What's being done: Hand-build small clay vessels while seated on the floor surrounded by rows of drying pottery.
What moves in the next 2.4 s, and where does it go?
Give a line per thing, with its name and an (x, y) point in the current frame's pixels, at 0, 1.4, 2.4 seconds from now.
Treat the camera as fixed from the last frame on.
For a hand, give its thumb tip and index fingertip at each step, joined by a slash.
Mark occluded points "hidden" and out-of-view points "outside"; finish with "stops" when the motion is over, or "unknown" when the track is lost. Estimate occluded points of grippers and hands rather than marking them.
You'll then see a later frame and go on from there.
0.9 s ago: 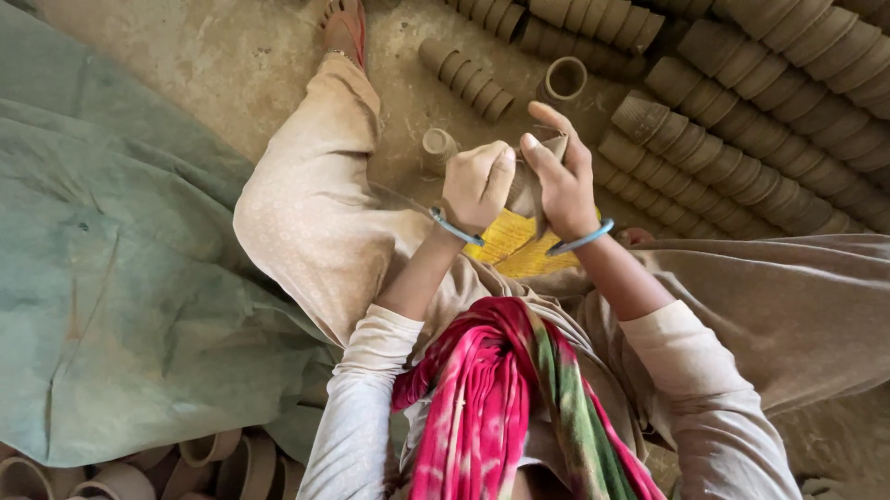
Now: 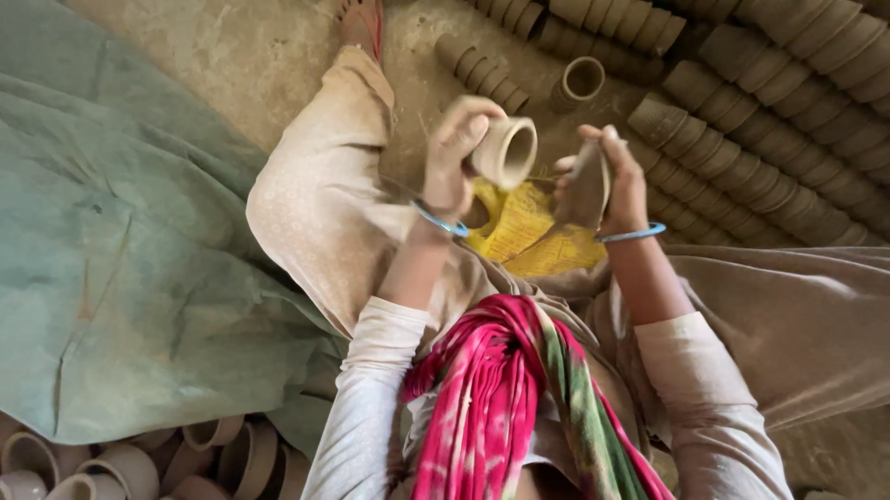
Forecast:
small clay cup: (503, 151) (460, 132) (460, 132)
flat gray scraping shard: (584, 187) hidden (533, 203)
small clay cup: hidden (550, 170) (496, 207)
left hand: (473, 121)/(497, 121) (512, 151)/(509, 150) (532, 197)/(539, 199)
right hand: (613, 130)/(584, 129) (553, 184)/(571, 161) (507, 248)/(506, 199)

